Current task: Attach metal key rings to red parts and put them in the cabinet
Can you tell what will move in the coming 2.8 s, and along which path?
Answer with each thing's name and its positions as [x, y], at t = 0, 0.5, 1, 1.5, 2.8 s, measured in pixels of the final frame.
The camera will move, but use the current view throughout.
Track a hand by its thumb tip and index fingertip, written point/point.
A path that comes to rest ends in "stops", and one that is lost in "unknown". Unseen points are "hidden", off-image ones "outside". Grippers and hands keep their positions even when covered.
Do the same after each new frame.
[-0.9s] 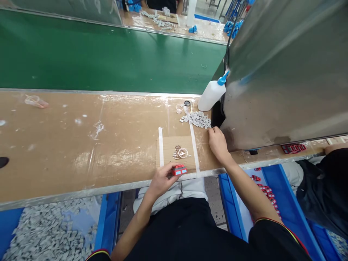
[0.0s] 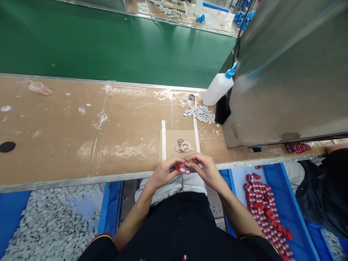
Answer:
red toy car body: [183, 168] [183, 168] [183, 171] [183, 174] [189, 203]
small gray plastic piece: [185, 164] [184, 164] [186, 168] [184, 173] [192, 204]
left hand: [184, 171]/[185, 165] [182, 170]/[185, 165] [180, 170]/[184, 167] [181, 173]/[184, 172] [186, 205]/[188, 202]
right hand: [187, 163]/[185, 164] [187, 163]/[187, 168] [189, 168]/[185, 170] [185, 171]/[189, 175] [189, 211]/[191, 202]

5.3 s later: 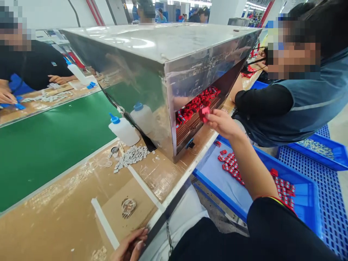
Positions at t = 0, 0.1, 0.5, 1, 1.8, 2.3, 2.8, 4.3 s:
red toy car body: [204, 115] [200, 139] [151, 230] [136, 229] [136, 227] [139, 224] stops
thin wooden glue stick: [131, 206] [131, 206] [131, 206] [131, 206] [129, 204] [135, 202] [132, 217] [129, 204]
right hand: [201, 113]/[201, 116] [204, 141]/[196, 136] [151, 241]/[148, 220] [146, 214]/[139, 202] [130, 200]/[126, 205] [138, 197]/[137, 199] [137, 214]/[131, 218] [137, 187]/[132, 180]

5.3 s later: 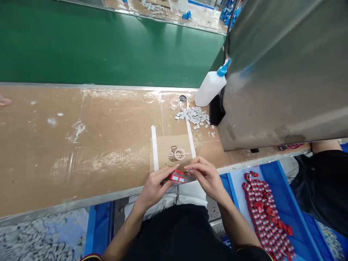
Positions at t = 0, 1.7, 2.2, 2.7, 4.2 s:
small gray plastic piece: [183, 169] hidden hidden hidden [182, 179]

